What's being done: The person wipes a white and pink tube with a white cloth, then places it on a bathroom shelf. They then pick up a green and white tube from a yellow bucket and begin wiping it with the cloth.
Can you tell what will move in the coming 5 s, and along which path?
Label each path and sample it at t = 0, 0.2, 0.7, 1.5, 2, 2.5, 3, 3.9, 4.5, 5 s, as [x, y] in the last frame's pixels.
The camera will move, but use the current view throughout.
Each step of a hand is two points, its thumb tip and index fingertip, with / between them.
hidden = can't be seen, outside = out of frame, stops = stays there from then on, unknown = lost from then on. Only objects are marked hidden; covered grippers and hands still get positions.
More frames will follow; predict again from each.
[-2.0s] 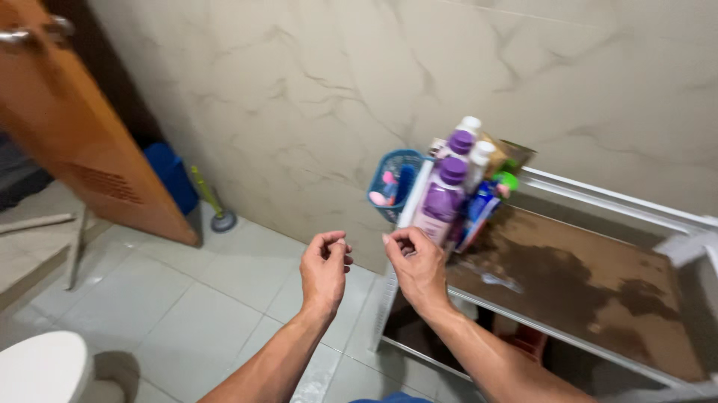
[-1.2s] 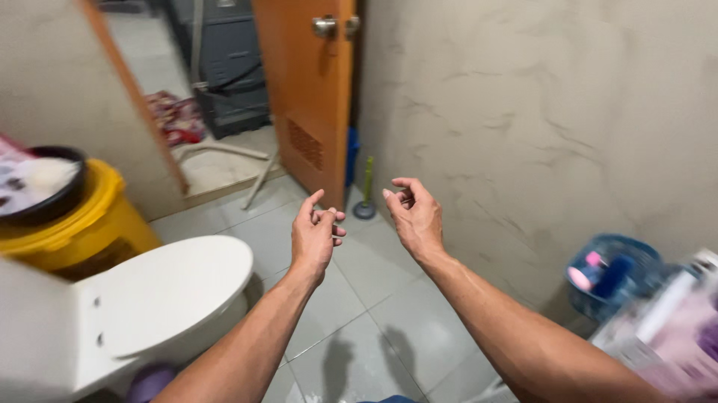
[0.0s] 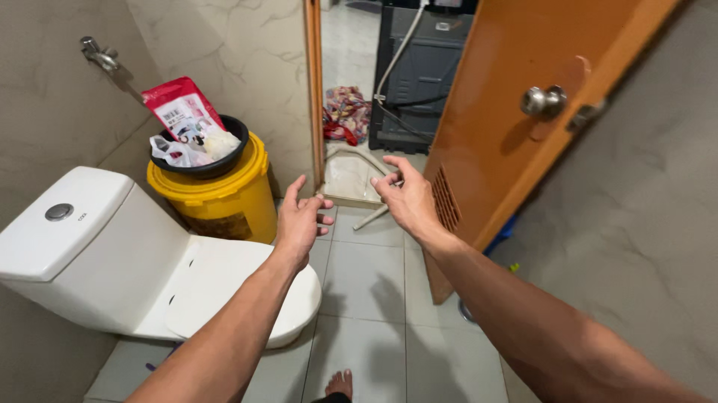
white mesh bath cloth: [219, 144] [219, 144] [219, 144] [219, 144] [219, 144] [219, 144] [217, 154] [168, 152] [167, 162] [167, 161]
left hand: [318, 198]/[304, 178] [321, 159]/[304, 142] [310, 90]/[293, 82] [259, 49]/[240, 48] [222, 34]/[208, 37] [196, 48]/[187, 54] [190, 79]/[178, 87] [165, 71]/[159, 88] [169, 93]/[159, 100] [167, 91]/[157, 97]
right hand: [374, 181]/[385, 160] [367, 143]/[374, 123] [347, 77]/[349, 62] [283, 32]/[280, 24] [247, 19]/[243, 11] [223, 52]/[216, 48] [218, 95]/[210, 91] [177, 79]/[168, 82] [214, 130]/[211, 127] [212, 124]/[210, 122]

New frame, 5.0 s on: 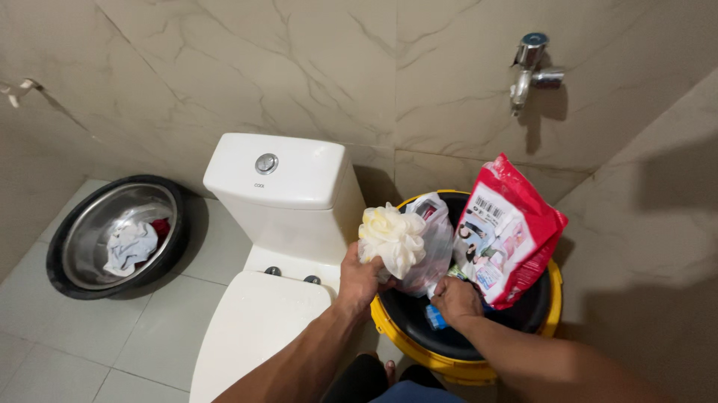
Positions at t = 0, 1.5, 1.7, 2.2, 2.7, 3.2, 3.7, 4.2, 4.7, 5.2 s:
white mesh bath cloth: [392, 238] [514, 303] [506, 304] [548, 203] [523, 220] [490, 258] [482, 259] [463, 275] [469, 270] [469, 255]
green and white tube: [454, 275] [472, 198] [462, 187] [472, 231] [469, 228] [419, 203] [416, 211] [420, 268] [438, 308] [442, 328]
left hand: [384, 255]/[378, 241] [517, 217]/[490, 219] [492, 175]/[479, 192] [445, 184]/[488, 191] [421, 179]/[480, 169] [390, 181]/[427, 173] [402, 211]/[431, 190] [395, 246]/[421, 216] [410, 255]/[422, 239] [420, 261]/[443, 271]
right hand: [434, 301]/[439, 295] [576, 259]/[547, 219] [537, 318]/[510, 250] [579, 225]/[576, 162] [530, 236]/[533, 189] [499, 280]/[471, 246] [489, 294]/[463, 250] [479, 298]/[439, 250] [479, 302]/[443, 252] [488, 284]/[462, 239]

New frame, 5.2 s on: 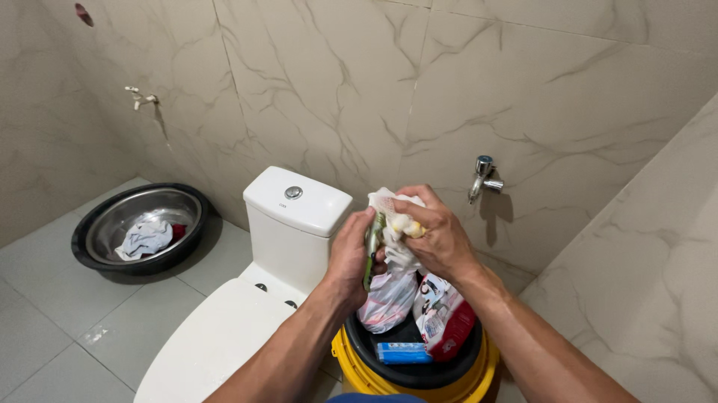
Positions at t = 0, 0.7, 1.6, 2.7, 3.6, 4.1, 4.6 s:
white mesh bath cloth: [396, 227] [400, 219] [405, 214] [388, 215] [395, 212] [389, 230] [383, 230]
green and white tube: [372, 249] [370, 238] [370, 230] [353, 195] [361, 218] [343, 213] [338, 200]
left hand: [369, 211]/[379, 221] [361, 208]/[380, 216] [354, 199]/[377, 209] [341, 185]/[361, 183] [335, 188]/[364, 179] [319, 184]/[342, 181] [317, 172]/[334, 165]
right hand: [397, 231]/[389, 206] [400, 220]/[396, 198] [401, 207]/[402, 185] [384, 217]/[385, 190] [399, 209]/[399, 182] [386, 225]/[383, 203] [383, 225]/[379, 201]

